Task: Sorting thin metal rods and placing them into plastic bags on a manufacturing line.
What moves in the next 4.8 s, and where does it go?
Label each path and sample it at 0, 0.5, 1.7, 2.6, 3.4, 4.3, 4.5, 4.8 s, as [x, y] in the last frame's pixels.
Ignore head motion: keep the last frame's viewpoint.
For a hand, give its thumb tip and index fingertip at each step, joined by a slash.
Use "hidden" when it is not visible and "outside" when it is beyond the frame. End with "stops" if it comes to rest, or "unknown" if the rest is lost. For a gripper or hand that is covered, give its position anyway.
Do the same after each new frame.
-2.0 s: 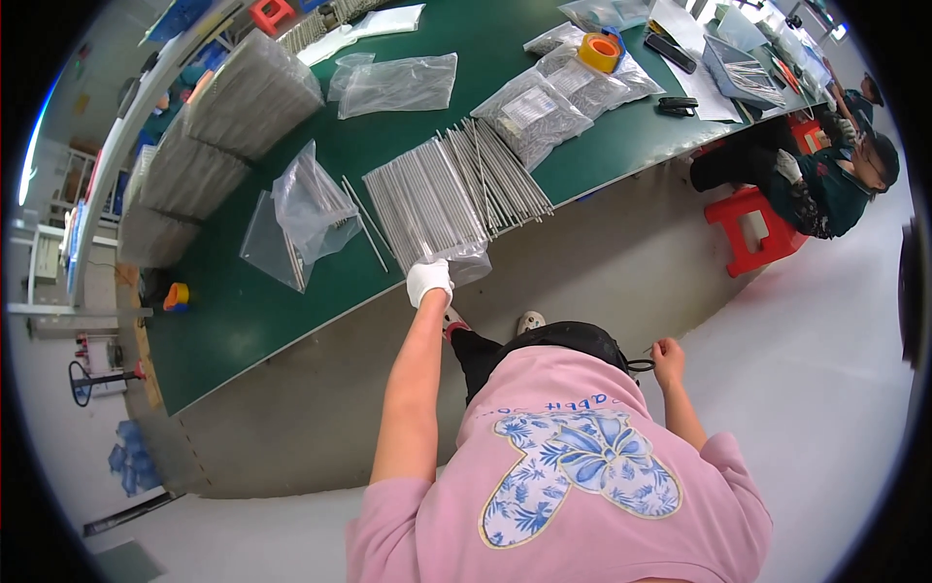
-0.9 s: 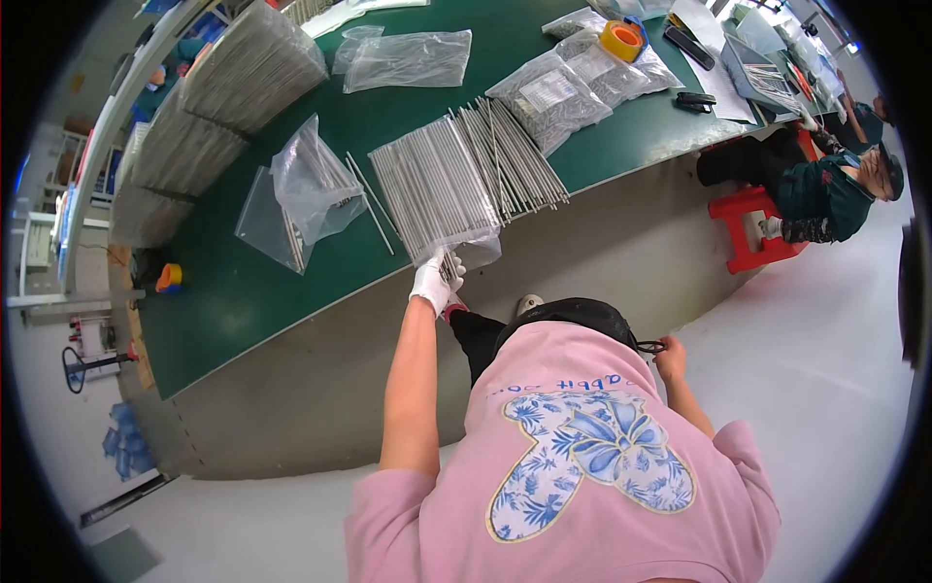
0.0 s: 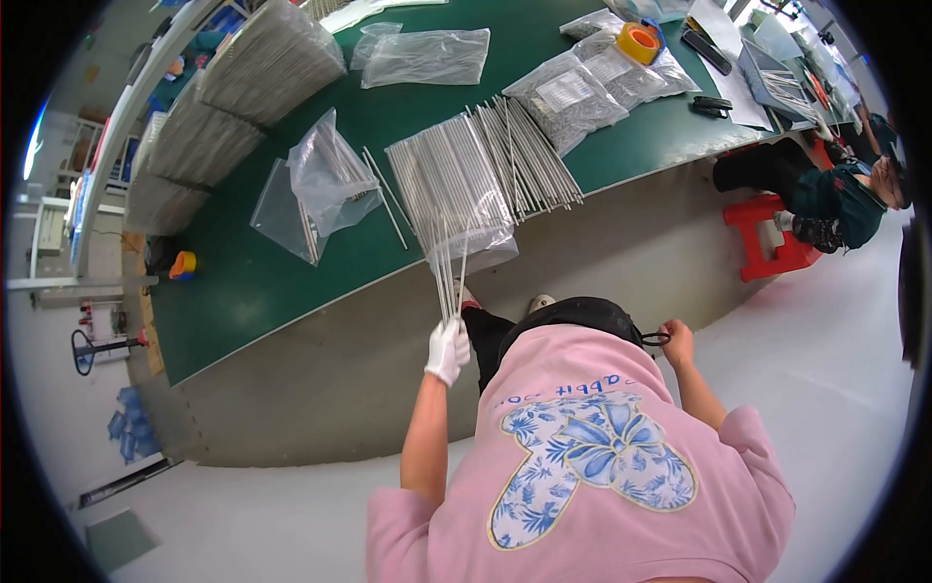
bundle of thin metal rods: [449, 284] [388, 325] [324, 239] [339, 219] [327, 205] [328, 210] [339, 214] [335, 217]
left hand: [454, 316]/[459, 327] [393, 372]/[397, 385] [328, 219]/[326, 223] [351, 189]/[348, 211] [353, 191]/[356, 195] [357, 200]/[356, 187] [356, 201]/[354, 184] [360, 208]/[359, 188]
right hand: [661, 327]/[664, 328] [510, 269]/[511, 263] [339, 260]/[332, 243] [357, 191]/[352, 187] [325, 182]/[325, 177] [331, 188]/[327, 183] [323, 172]/[320, 167] [335, 202]/[350, 196]

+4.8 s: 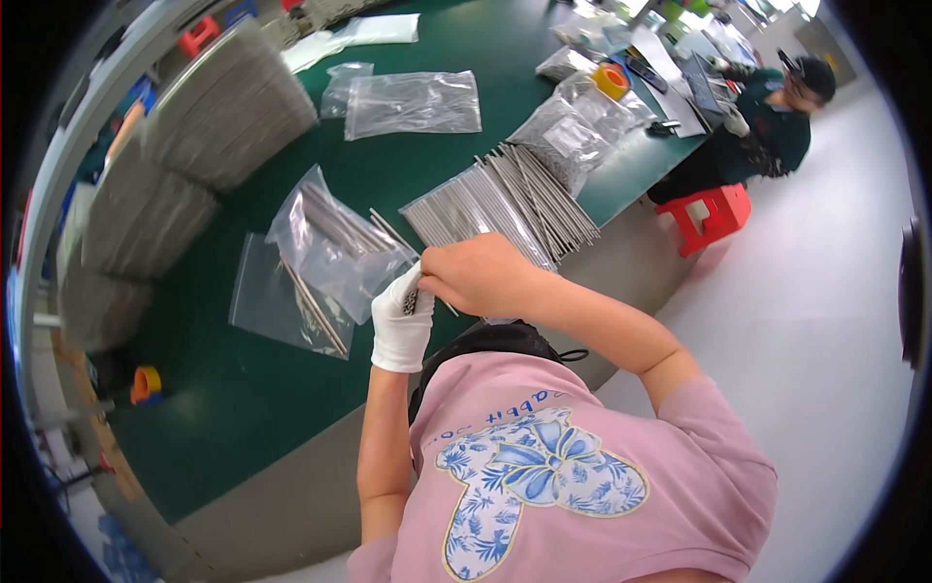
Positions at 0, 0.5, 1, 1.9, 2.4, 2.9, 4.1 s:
thin metal rod: [421, 280] [525, 174] [555, 193] hidden hidden hidden hidden
left hand: [430, 284]/[427, 262] [405, 272]/[409, 262] [379, 270]/[380, 251] [429, 271]/[421, 260] [435, 271]/[427, 261] stops
right hand: [425, 284]/[437, 273] [581, 145]/[584, 161] [595, 225]/[590, 235] [426, 252]/[425, 250] [421, 259]/[424, 255] [427, 255]/[427, 251] [418, 268]/[418, 265]

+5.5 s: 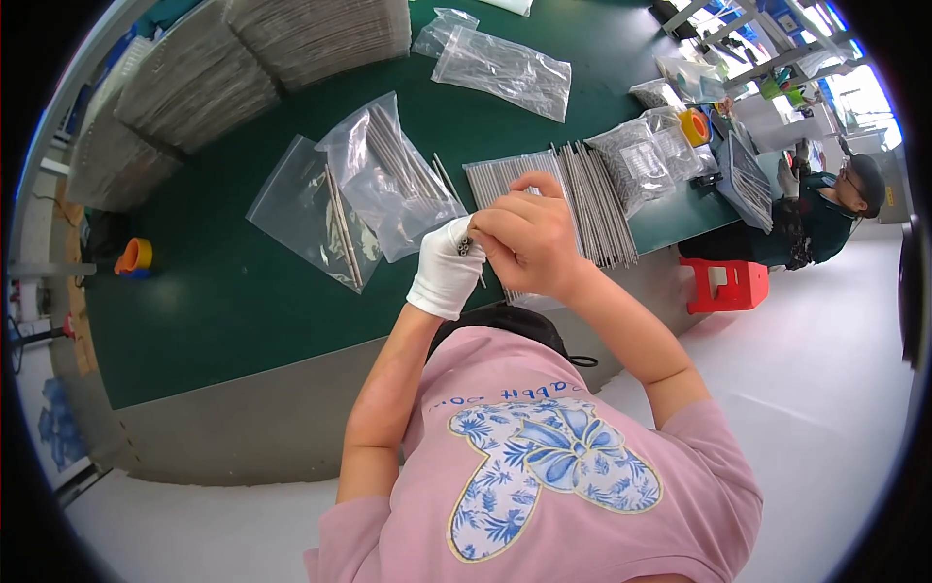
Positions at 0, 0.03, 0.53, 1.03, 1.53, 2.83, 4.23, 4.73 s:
left hand: [484, 236]/[492, 227] [484, 236]/[491, 226] [484, 238]/[491, 222] [489, 230]/[492, 222] [496, 248]/[499, 245] [456, 229]/[460, 217] [479, 238]/[486, 228] [480, 236]/[486, 226]
right hand: [480, 231]/[482, 231] [479, 230]/[482, 229] [481, 231]/[485, 230] [491, 212]/[494, 208] [496, 247]/[500, 246] [625, 251]/[626, 253] [476, 236]/[477, 237] [474, 237]/[473, 237]

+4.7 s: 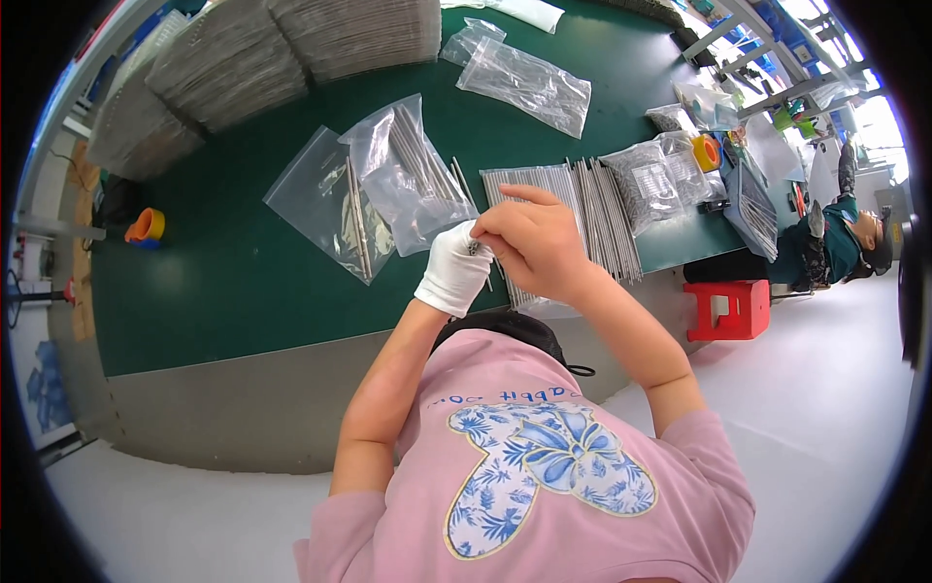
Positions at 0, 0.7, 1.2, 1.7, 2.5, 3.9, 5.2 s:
bundle of thin metal rods: [475, 246] [475, 249] [481, 251] [480, 253] [484, 253] [484, 259] [536, 303]
left hand: [492, 238]/[499, 228] [494, 239]/[498, 235] [498, 240]/[503, 234] [501, 243]/[509, 231] [505, 240]/[515, 226] [512, 248]/[495, 257] [547, 310]/[532, 308]
right hand: [489, 233]/[489, 233] [491, 240]/[486, 240] [492, 241]/[492, 239] [492, 247]/[491, 247] [501, 246]/[503, 245] [514, 254]/[506, 256] [546, 327]/[571, 308]

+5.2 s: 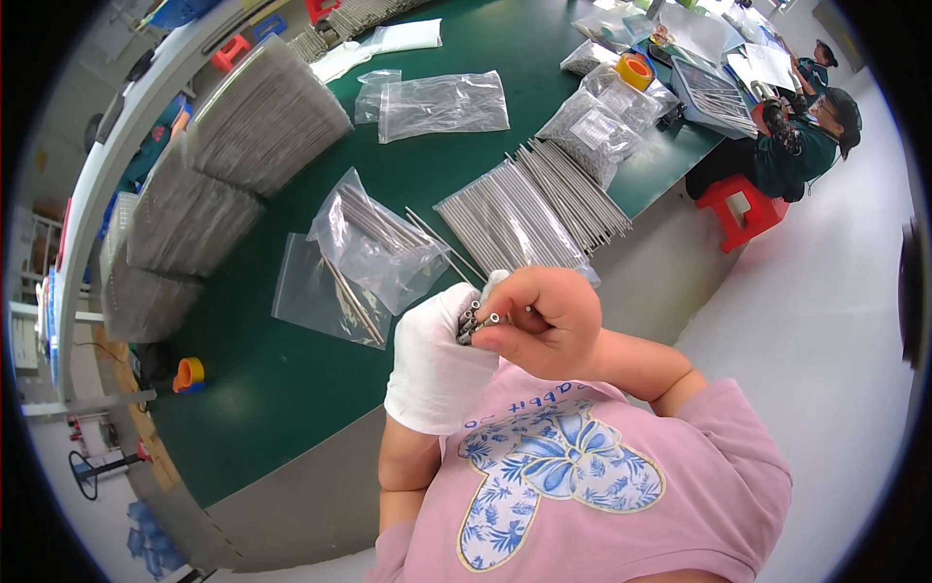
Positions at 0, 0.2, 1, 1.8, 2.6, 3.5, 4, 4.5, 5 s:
bundle of thin metal rods: [469, 322] [503, 312] [449, 317] [422, 320] [472, 262] [478, 277] [491, 212] [484, 228] [573, 238]
thin metal rod: [492, 318] [497, 327] [497, 330] [502, 326] [591, 150] hidden hidden hidden hidden
left hand: [495, 320]/[477, 325] [508, 320]/[494, 326] [511, 321]/[499, 320] [524, 317]/[510, 313] [408, 249]/[432, 275] [382, 286]/[396, 281] [492, 257]/[482, 258] [476, 295]/[476, 287] [534, 282]/[532, 273]
right hand: [476, 342]/[491, 316] [478, 348]/[496, 323] [481, 347]/[498, 320] [488, 339]/[503, 319] [635, 130]/[633, 131] [634, 237]/[628, 242] [644, 274]/[636, 280] [650, 312]/[642, 318] [639, 317]/[633, 323]

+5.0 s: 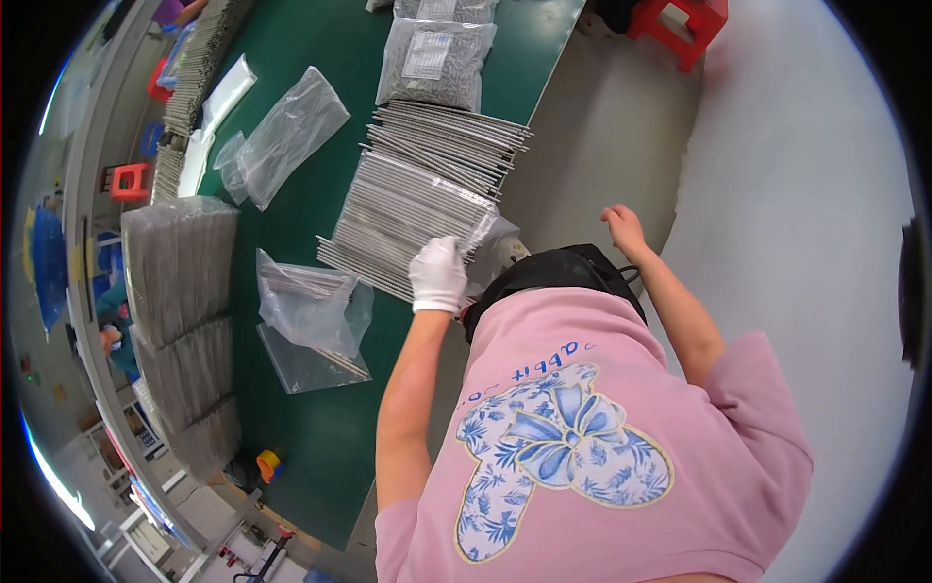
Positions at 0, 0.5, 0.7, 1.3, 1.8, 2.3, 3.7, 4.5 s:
bundle of thin metal rods: hidden hidden hidden hidden hidden [446, 218] [412, 263] [358, 345]
left hand: [461, 249]/[453, 242] [474, 259]/[487, 247] [470, 240]/[473, 234] [467, 236]/[461, 238] [489, 240]/[488, 239] [487, 240]/[484, 236] [306, 277]/[359, 293] [342, 327]/[351, 325]
right hand: [608, 209]/[605, 216] [614, 221]/[611, 229] [619, 234]/[617, 240] [619, 273]/[618, 277] [627, 274]/[625, 277] [633, 277]/[632, 280] [638, 265]/[634, 277] [574, 195]/[573, 190]

